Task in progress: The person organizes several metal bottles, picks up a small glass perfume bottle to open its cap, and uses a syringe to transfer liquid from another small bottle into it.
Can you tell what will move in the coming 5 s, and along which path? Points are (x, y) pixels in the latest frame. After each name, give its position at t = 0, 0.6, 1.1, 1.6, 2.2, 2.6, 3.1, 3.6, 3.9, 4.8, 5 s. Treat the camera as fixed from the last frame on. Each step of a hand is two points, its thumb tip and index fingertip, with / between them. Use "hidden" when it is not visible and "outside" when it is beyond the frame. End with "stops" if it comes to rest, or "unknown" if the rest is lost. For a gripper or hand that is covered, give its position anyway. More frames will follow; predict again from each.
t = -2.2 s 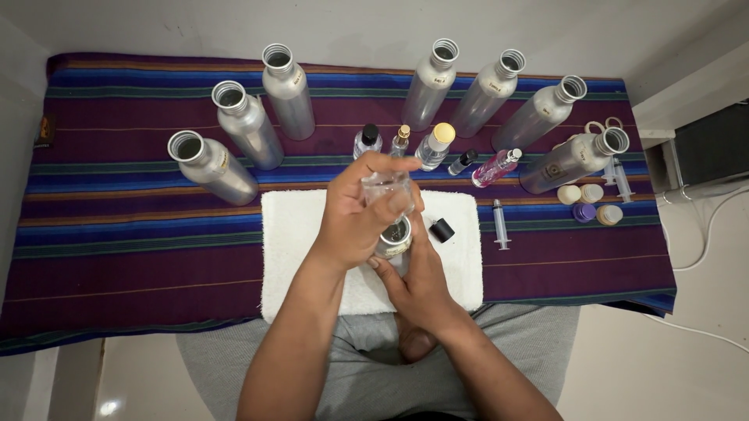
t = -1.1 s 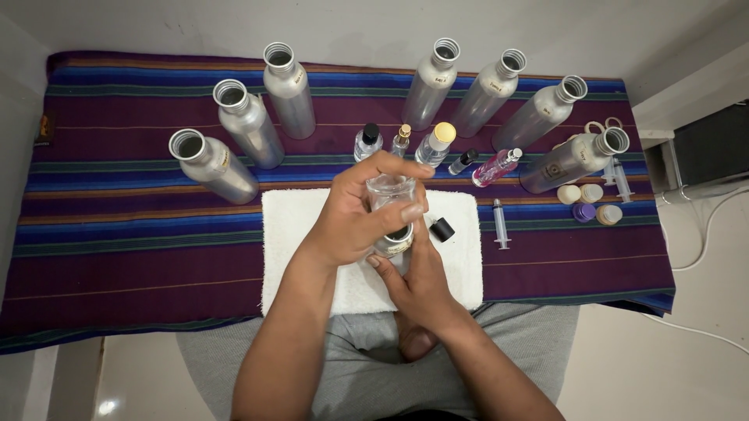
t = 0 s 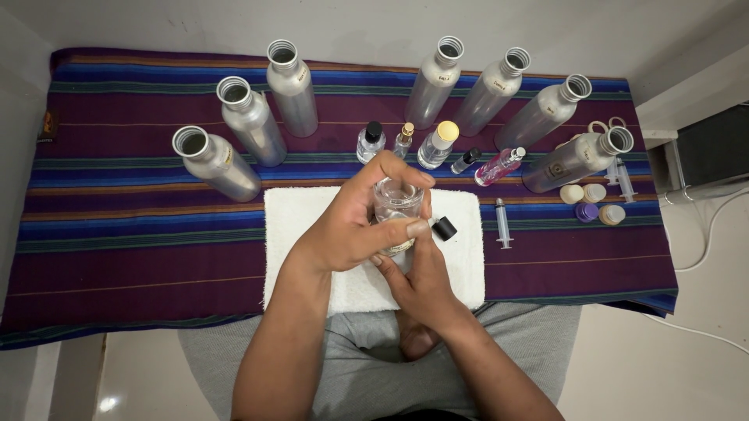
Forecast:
round clear glass perfume bottle: (398, 205) (396, 197) (392, 194) (402, 213) (330, 182) (349, 230) (386, 251) (409, 266) (413, 269) (422, 287) (407, 278)
large black spray cap with tube: (444, 228) (444, 228) (444, 228) (444, 228) (444, 228) (490, 234) (492, 279) (452, 271) (454, 275) (463, 289) (449, 285)
left hand: (424, 231)/(428, 186) (424, 219)/(425, 169) (418, 221)/(422, 164) (420, 246)/(420, 189) (333, 176)/(321, 160) (354, 250)/(349, 189) (387, 274)/(392, 201) (421, 293)/(415, 223) (424, 298)/(418, 223) (441, 318)/(432, 244) (429, 311)/(417, 244)
right hand: (367, 255)/(393, 223) (371, 254)/(410, 196) (369, 252)/(406, 195) (378, 253)/(401, 204) (425, 235)/(454, 201) (478, 245)/(505, 222) (515, 283)/(500, 237) (454, 289)/(471, 246) (458, 294)/(468, 248) (482, 294)/(472, 259) (463, 299)/(464, 269)

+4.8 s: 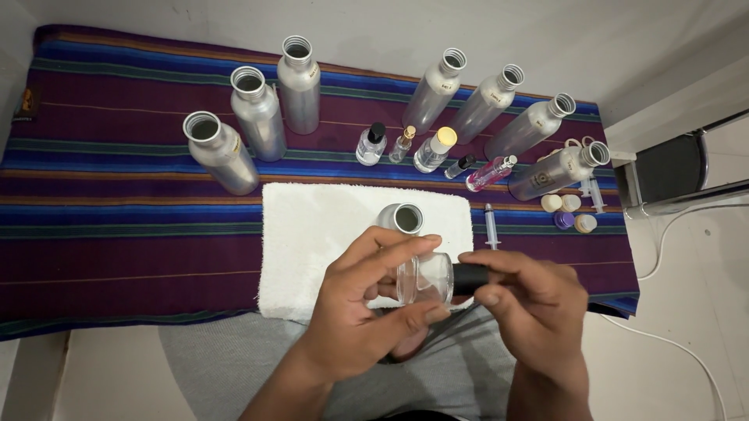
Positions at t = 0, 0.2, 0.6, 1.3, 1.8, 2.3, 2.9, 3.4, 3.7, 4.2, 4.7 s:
round clear glass perfume bottle: (425, 281) (410, 273) (423, 286) (417, 292) (433, 303) (497, 323) (428, 94) (401, 87) (361, 143) (331, 116) (331, 116)
large black spray cap with tube: (470, 278) (458, 275) (470, 288) (463, 297) (477, 303) (540, 317) (444, 66) (407, 79) (365, 135) (332, 99) (332, 99)
left hand: (442, 311)/(434, 240) (431, 304)/(419, 241) (438, 320)/(433, 257) (432, 322)/(430, 260) (443, 336)/(442, 274) (493, 351)/(483, 305) (432, 106)/(416, 59) (397, 102)/(396, 68) (360, 155)/(349, 126) (352, 166)/(327, 156) (364, 196)/(349, 196)
right hand: (478, 290)/(468, 258) (459, 295)/(461, 266) (488, 277)/(457, 289) (457, 312)/(475, 277) (474, 323)/(476, 286) (499, 344)/(495, 300) (491, 215)/(484, 208) (456, 221)/(452, 211) (454, 218)/(449, 209) (449, 226)/(452, 195) (395, 217)/(404, 190)

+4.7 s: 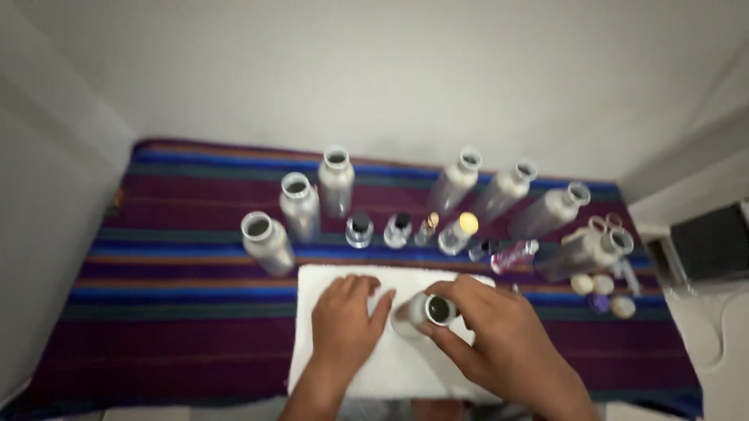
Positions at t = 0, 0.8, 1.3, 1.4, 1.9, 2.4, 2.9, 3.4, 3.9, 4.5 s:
open aluminium bottle with label: (421, 313) (388, 175) (392, 169) stops
small clear glass vial: (477, 253) (477, 253) (477, 253) (477, 253) (477, 253) (477, 253) (441, 279) (418, 278) (412, 274) (406, 276)
small black vial cap: (488, 246) (488, 246) (488, 246) (488, 246) (488, 246) (488, 246) (470, 276) (439, 274) (439, 272) (465, 280)
left hand: (391, 292)/(376, 290) (382, 285)/(369, 282) (398, 296)/(385, 280) (401, 298)/(388, 276) (394, 348)/(384, 292) (349, 339)/(337, 291) (372, 334)/(369, 306) (421, 287)/(420, 269) (418, 285)/(417, 265) (416, 286)/(412, 271)
right hand: (421, 326)/(429, 298) (381, 158)/(399, 147) (446, 332)/(455, 299) (433, 355)/(444, 314) (432, 380)/(445, 317) (471, 266)/(509, 228) (459, 272)/(467, 268) (436, 287)/(444, 256) (438, 275)/(432, 263) (455, 279)/(468, 267)

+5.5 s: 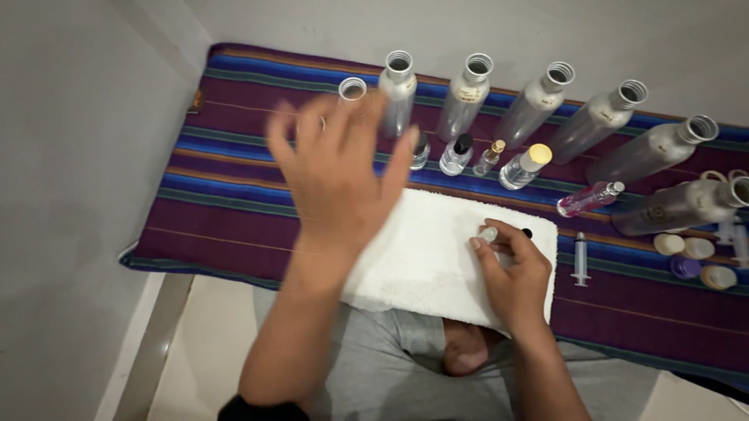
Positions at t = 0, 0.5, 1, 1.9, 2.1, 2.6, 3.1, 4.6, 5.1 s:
open aluminium bottle with label: (352, 96) (377, 118) (459, 204) (466, 220) (468, 221) (465, 221) (465, 224) (458, 220) (459, 219)
small clear glass vial: (487, 236) (491, 236) (508, 235) (528, 214) (522, 217) (518, 199) (498, 187) (499, 189) (501, 233)
left hand: (414, 126)/(382, 96) (393, 105)/(368, 87) (488, 214)/(467, 184) (474, 247)/(472, 211) (472, 248)/(470, 212) (473, 249)/(471, 213) (474, 248)/(472, 213) (474, 248)/(468, 209) (487, 247)/(458, 185)
right hand: (477, 242)/(487, 223) (482, 242)/(487, 226) (499, 236)/(508, 221) (530, 226)/(537, 207) (528, 226)/(527, 204) (529, 202)/(511, 186) (497, 168)/(481, 181) (508, 177)/(489, 181) (495, 241)/(537, 207)

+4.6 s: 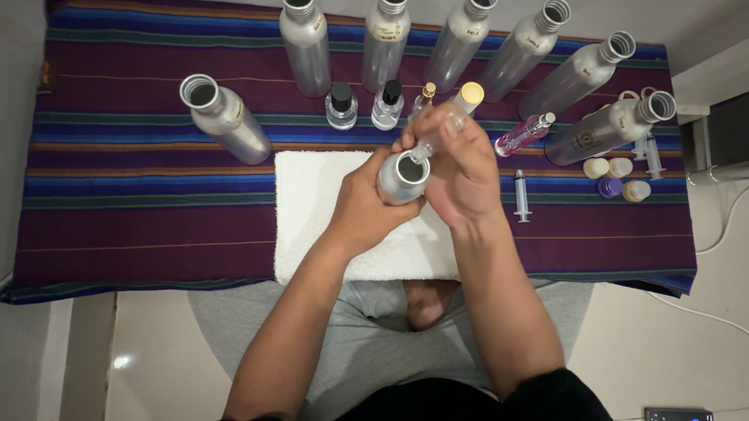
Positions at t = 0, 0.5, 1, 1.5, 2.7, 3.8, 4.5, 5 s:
open aluminium bottle with label: (401, 178) (401, 176) (393, 160) (293, 70) (273, 82) stops
small clear glass vial: (435, 137) (446, 184) (428, 212) (429, 208) (425, 188) (429, 201) (420, 204) (419, 206)
small black vial cap: hidden hidden (474, 183) (474, 183) (475, 184) (453, 196) (446, 200) (446, 202)
left hand: (421, 204)/(409, 163) (433, 202)/(392, 139) (415, 170)/(399, 133) (301, 65)/(271, 31) (431, 199)/(431, 179) (429, 206)/(436, 186) (428, 210)/(434, 194) (428, 217)/(434, 194)
right hand: (443, 121)/(424, 130) (440, 193)/(478, 150) (420, 223)/(432, 182) (418, 219)/(423, 192) (460, 186)/(471, 168) (455, 206)/(451, 186) (447, 208)/(444, 193) (444, 210)/(441, 194)

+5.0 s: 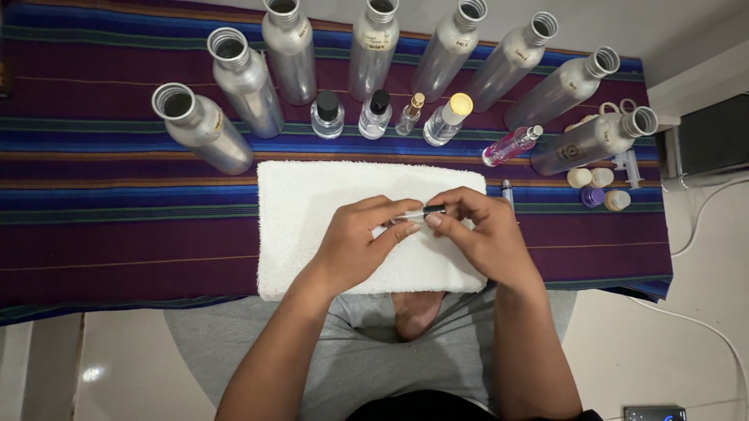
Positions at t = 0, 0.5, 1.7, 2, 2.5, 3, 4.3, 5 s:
small clear glass vial: (407, 216) (473, 144) (485, 150) stops
small black vial cap: (434, 212) (493, 147) (501, 140) stops
pink perfume bottle with silver sprayer: (510, 146) (510, 146) (510, 146) (510, 146) (525, 165) (407, 226) (416, 233) (416, 232)
left hand: (416, 227)/(422, 204) (423, 232)/(411, 183) (392, 241)/(364, 186) (298, 230)/(308, 211) (382, 215)/(377, 209) (407, 230)/(405, 191) (415, 244)/(426, 214) (414, 243)/(425, 214)
right hand: (431, 219)/(429, 203) (487, 149)/(496, 134) (413, 278)/(434, 223) (524, 190)/(556, 168) (502, 175)/(538, 145) (401, 243)/(419, 190) (439, 228)/(436, 223) (439, 237)/(446, 208)

